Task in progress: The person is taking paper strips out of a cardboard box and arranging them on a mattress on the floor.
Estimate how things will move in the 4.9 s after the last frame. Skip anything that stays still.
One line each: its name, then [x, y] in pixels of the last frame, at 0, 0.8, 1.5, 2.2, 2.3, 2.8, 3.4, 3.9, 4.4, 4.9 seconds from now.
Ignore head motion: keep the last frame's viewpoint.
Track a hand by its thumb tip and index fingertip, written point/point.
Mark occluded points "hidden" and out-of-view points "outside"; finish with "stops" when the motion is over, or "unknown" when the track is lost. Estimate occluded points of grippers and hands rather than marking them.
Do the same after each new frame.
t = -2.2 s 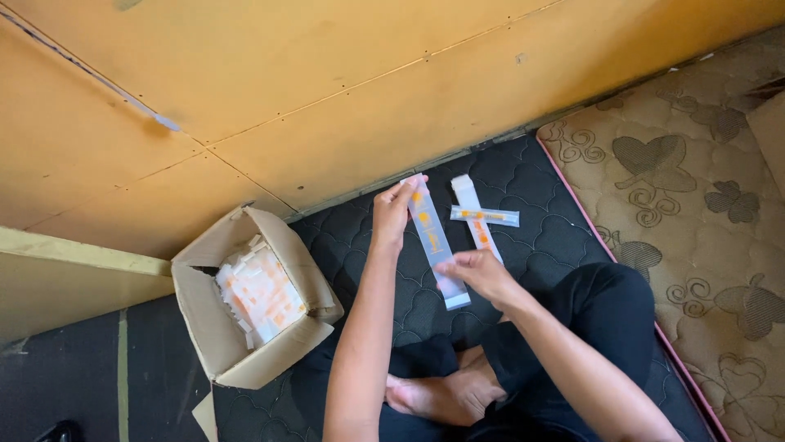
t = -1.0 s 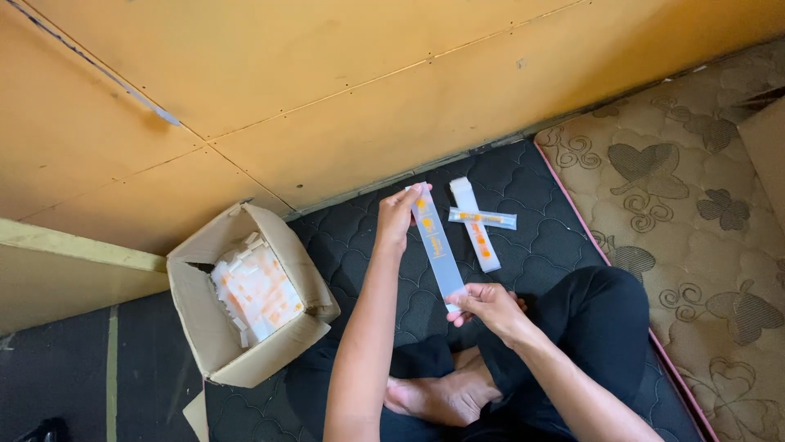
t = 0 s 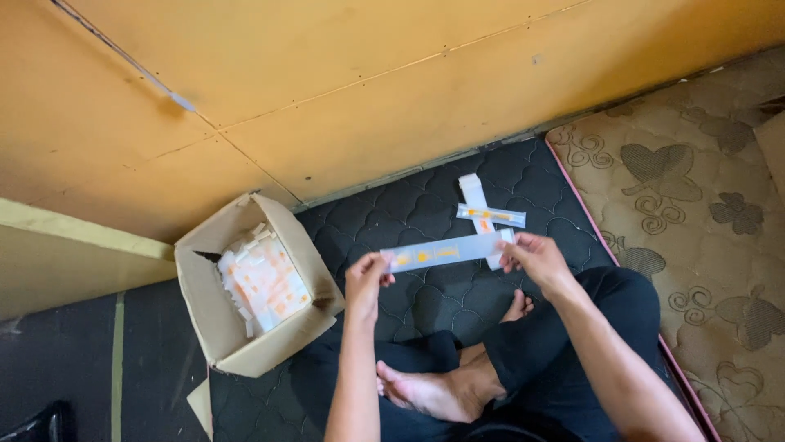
left hand: [389, 258]/[392, 258] [463, 322]/[468, 324] [470, 319]/[474, 316] [467, 309]/[469, 314] [467, 310]/[464, 310] [447, 302]/[420, 298] [453, 303]/[447, 311] [451, 303]/[444, 311] [449, 306]/[449, 302] [460, 310]/[468, 320]
right hand: [499, 245]/[499, 251] [434, 201]/[436, 210] [422, 201]/[430, 211] [437, 199]/[427, 177] [434, 195]/[429, 174] [427, 191]/[427, 178] [431, 192]/[449, 183] [426, 195]/[434, 190] [423, 199]/[421, 194] [431, 200]/[426, 201]

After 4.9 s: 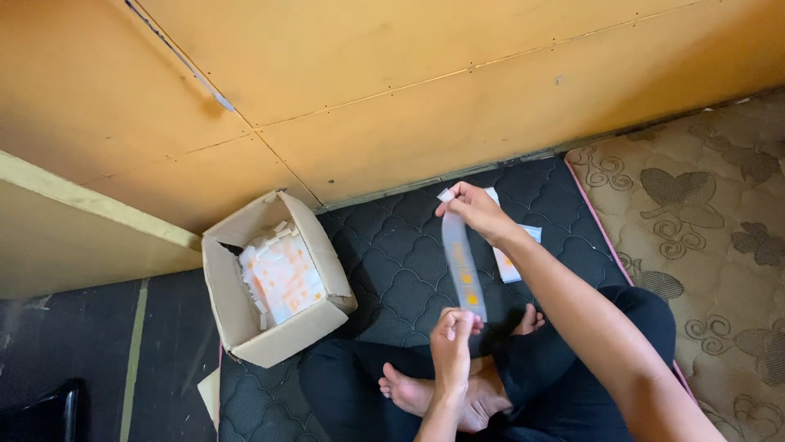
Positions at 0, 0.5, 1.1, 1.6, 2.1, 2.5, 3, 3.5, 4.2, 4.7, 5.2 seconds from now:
clear plastic strip with orange print: [461, 258] [463, 257] [463, 254] [439, 249] [445, 245] [447, 236] [464, 238] [476, 223] [474, 223] [484, 233] [498, 238]
small wrapped packet with orange print: [525, 233] [525, 233] [525, 233] [525, 233] [525, 233] [525, 233] [525, 233] [525, 233] [504, 221] [518, 216] [510, 225]
left hand: [471, 315]/[478, 325] [482, 320]/[482, 315] [485, 319]/[486, 319] [430, 257]/[438, 259] [414, 245]/[413, 245] [401, 228]/[399, 230] [456, 232]/[457, 230] [480, 233]/[472, 207] [477, 239]/[469, 206] [483, 248]/[478, 218] [495, 254]/[487, 233]
right hand: [449, 206]/[445, 207] [445, 205]/[449, 205] [441, 207]/[442, 209] [429, 239]/[412, 222] [447, 249]/[436, 224] [502, 244]/[497, 252] [502, 278]/[492, 272] [522, 254]/[514, 247] [517, 237]/[511, 227] [518, 235]/[517, 223] [518, 242]/[516, 229]

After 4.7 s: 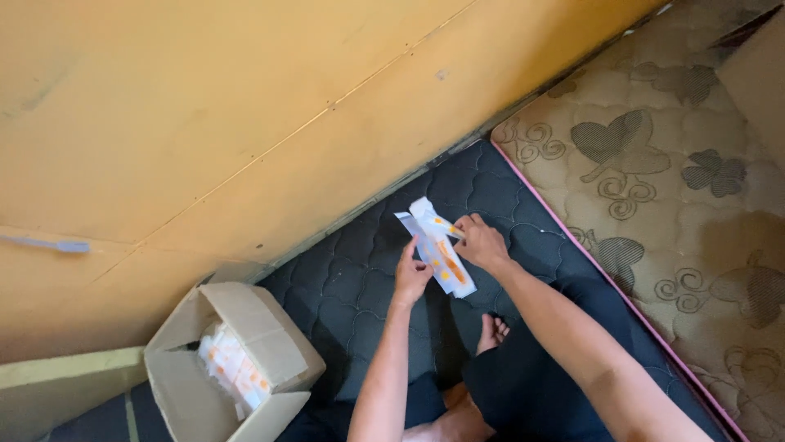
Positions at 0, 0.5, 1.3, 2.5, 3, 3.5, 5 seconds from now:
clear plastic strip with orange print: [427, 252] [444, 251] stops
small wrapped packet with orange print: [451, 228] [450, 237] [442, 240] [442, 239] [444, 246] stops
left hand: [430, 269]/[417, 237] [445, 269]/[431, 250] [468, 263]/[432, 250] [469, 263]/[429, 252] [353, 326]/[351, 317] [207, 391]/[205, 385] [233, 369]/[237, 368]
right hand: [461, 245]/[458, 231] [465, 249]/[461, 235] [456, 250]/[449, 232] [452, 248]/[451, 229] [398, 261]/[397, 255] [239, 367]/[228, 364] [224, 355]/[232, 349]

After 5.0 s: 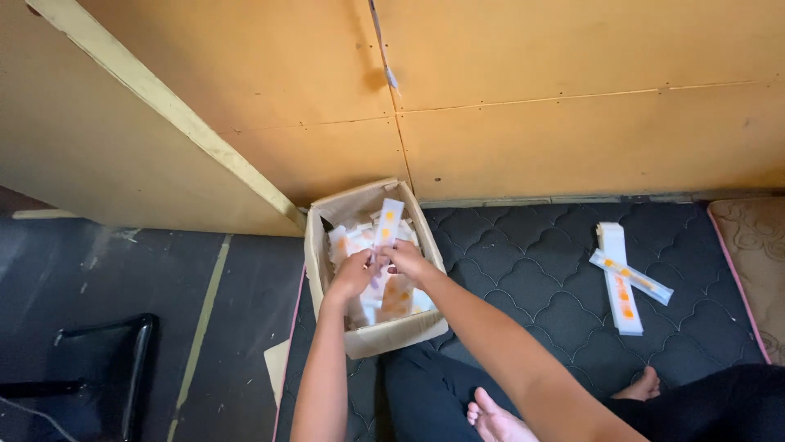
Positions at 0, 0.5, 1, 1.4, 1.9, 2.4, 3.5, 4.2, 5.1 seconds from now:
clear plastic strip with orange print: [385, 236] [399, 256] [509, 259] [610, 279] [616, 288] [604, 288] [609, 279] [606, 283] [605, 286]
left hand: [378, 265]/[378, 267] [373, 287]/[372, 287] [454, 271]/[453, 265] [543, 275]/[541, 270] [553, 281]/[551, 271] [537, 281]/[538, 272] [607, 254]/[604, 254] [602, 256]/[597, 252] [597, 227]/[595, 230]
right hand: [375, 250]/[375, 249] [397, 259]/[402, 257] [547, 256]/[548, 261] [668, 285]/[660, 287] [681, 297]/[676, 296] [667, 300]/[663, 298] [614, 343]/[609, 345] [611, 346]/[607, 346] [615, 354]/[608, 353]

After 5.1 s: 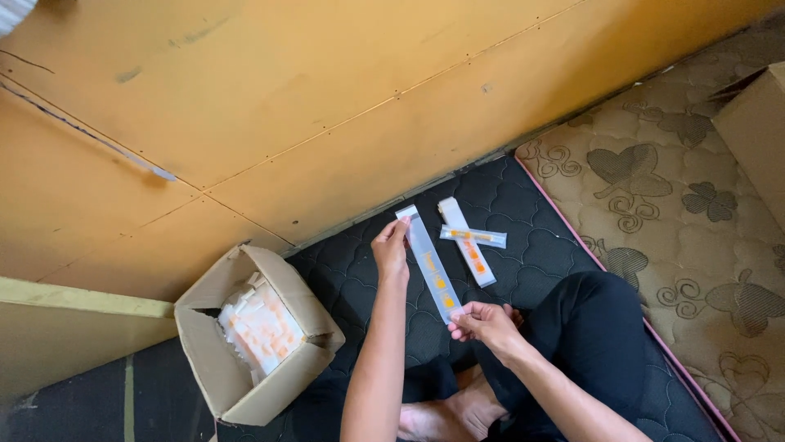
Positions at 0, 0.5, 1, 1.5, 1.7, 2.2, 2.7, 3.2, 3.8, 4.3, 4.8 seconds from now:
clear plastic strip with orange print: [429, 264] [429, 264] [430, 269] [421, 271] [420, 272] [419, 273] [423, 287] [432, 283] [436, 287] [435, 287] [427, 294]
left hand: [407, 219]/[410, 221] [407, 218]/[406, 218] [383, 288]/[381, 287] [378, 298]/[377, 295] [376, 296]/[376, 294] [410, 285]/[411, 286] [421, 286]/[432, 278] [441, 312]/[453, 304] [455, 332]/[469, 327] [454, 332]/[468, 326] [421, 323]/[453, 310]
right hand: [453, 317]/[450, 318] [456, 316]/[452, 316] [483, 253]/[481, 255] [474, 252]/[470, 247] [474, 254]/[470, 248] [469, 267]/[471, 259] [443, 316]/[447, 302] [423, 269]/[424, 271] [410, 244]/[412, 247] stops

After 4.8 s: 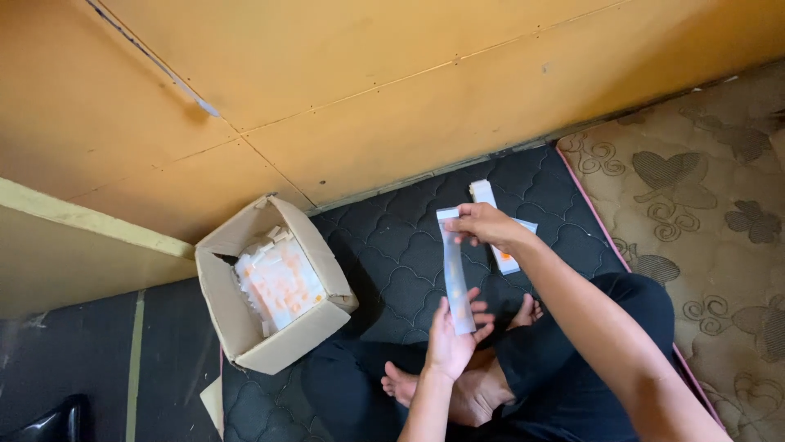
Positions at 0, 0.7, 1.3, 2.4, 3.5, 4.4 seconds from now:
clear plastic strip with orange print: [455, 270] [464, 265] [468, 266] [491, 241] [497, 227] [497, 227]
small wrapped packet with orange print: [522, 225] [522, 225] [522, 225] [524, 208] [528, 202] [519, 212]
left hand: [445, 297]/[478, 290] [473, 313]/[475, 312] [479, 309]/[477, 301] [484, 254]/[470, 223] [497, 243]/[485, 217] [498, 245]/[490, 224]
right hand: [444, 224]/[447, 225] [452, 222]/[449, 204] [451, 228]/[455, 221] [510, 226]/[508, 218] [525, 229]/[523, 218] [519, 234]/[516, 221]

